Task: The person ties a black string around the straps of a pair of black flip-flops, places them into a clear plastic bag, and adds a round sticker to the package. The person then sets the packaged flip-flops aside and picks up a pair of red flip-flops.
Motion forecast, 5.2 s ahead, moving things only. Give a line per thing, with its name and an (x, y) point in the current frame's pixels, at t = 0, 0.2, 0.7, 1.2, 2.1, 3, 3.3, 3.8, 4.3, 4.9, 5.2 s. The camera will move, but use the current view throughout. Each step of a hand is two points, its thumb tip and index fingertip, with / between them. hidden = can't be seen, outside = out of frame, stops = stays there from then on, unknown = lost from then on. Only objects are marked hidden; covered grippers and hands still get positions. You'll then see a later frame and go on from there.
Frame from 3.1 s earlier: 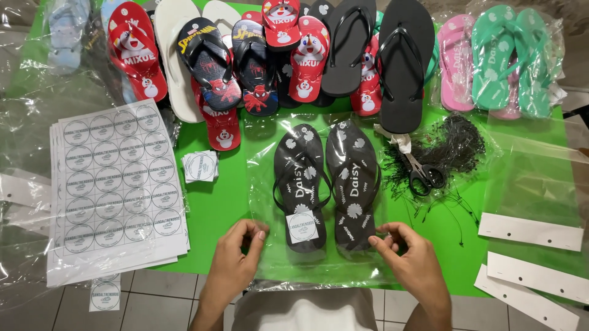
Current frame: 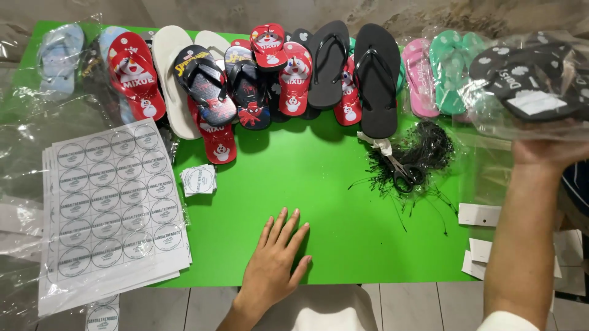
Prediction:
black Daisy flip-flops in clear plastic bag: (532, 81) (516, 60) (483, 70) (474, 71) stops
small red Mixue flip-flop: (269, 46) (269, 46) (269, 46) (269, 46) (269, 46) (269, 46) (269, 46) (269, 46) (270, 43) (265, 25) (272, 42)
small red Mixue flip-flop: (294, 79) (294, 79) (294, 79) (294, 79) (294, 79) (294, 79) (294, 79) (294, 79) (296, 82) (298, 62) (312, 79)
left hand: (313, 257)/(308, 224) (312, 259)/(308, 227) (310, 259)/(305, 229) (310, 260)/(306, 230) (310, 262)/(306, 230) (307, 258)/(304, 227) (304, 244)/(308, 220) (297, 92)/(297, 60) (291, 68)/(285, 48) (280, 27)/(275, 30) (291, 52)/(287, 53)
right hand: outside/(579, 51) outside/(561, 40) (550, 99)/(524, 98) (518, 109)/(510, 107) (487, 186)/(486, 170) (449, 215)/(457, 209) (426, 216)/(431, 205) (351, 256)/(348, 244) stops

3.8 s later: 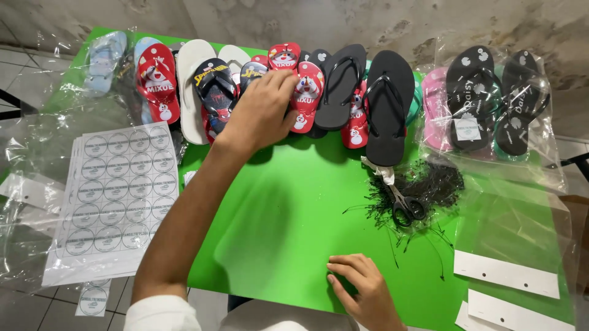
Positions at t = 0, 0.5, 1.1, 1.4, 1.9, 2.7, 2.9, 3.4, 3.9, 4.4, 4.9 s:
small red Mixue flip-flop: (283, 58) (285, 59) (281, 42) (281, 59) (279, 198) (275, 219) (272, 219) stops
small red Mixue flip-flop: (306, 97) (305, 98) (309, 79) (316, 97) (310, 236) (303, 258) (308, 251) (324, 237) stops
left hand: (294, 109)/(297, 79) (302, 84)/(299, 65) (295, 45)/(290, 47) (297, 70)/(295, 70) (300, 215)/(300, 186) (299, 244)/(296, 219) (296, 250)/(293, 221) (299, 259)/(293, 227) (278, 245)/(276, 227) (293, 247)/(279, 215) (291, 248)/(280, 217)
right hand: (329, 280)/(328, 267) (329, 284)/(328, 267) (327, 284)/(327, 267) (328, 285)/(328, 269) (333, 286)/(348, 242) (306, 288)/(307, 254) (312, 275)/(317, 245) (327, 259)/(340, 230) (327, 255)/(336, 233) (316, 250)/(320, 229) (322, 254)/(321, 231)

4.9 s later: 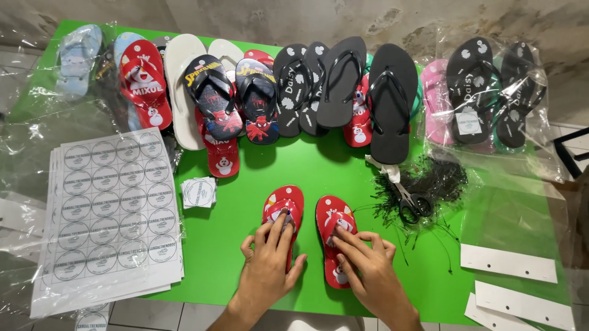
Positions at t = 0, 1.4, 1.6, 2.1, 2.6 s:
thin black string: (405, 252) (398, 244) (393, 238) (395, 233) (386, 248)
left hand: (304, 257)/(291, 226) (302, 276)/(300, 253) stops
right hand: (338, 261)/(335, 238) (395, 245)/(399, 242) (392, 240)/(396, 239) (392, 236)/(399, 232) (384, 253)/(385, 256)

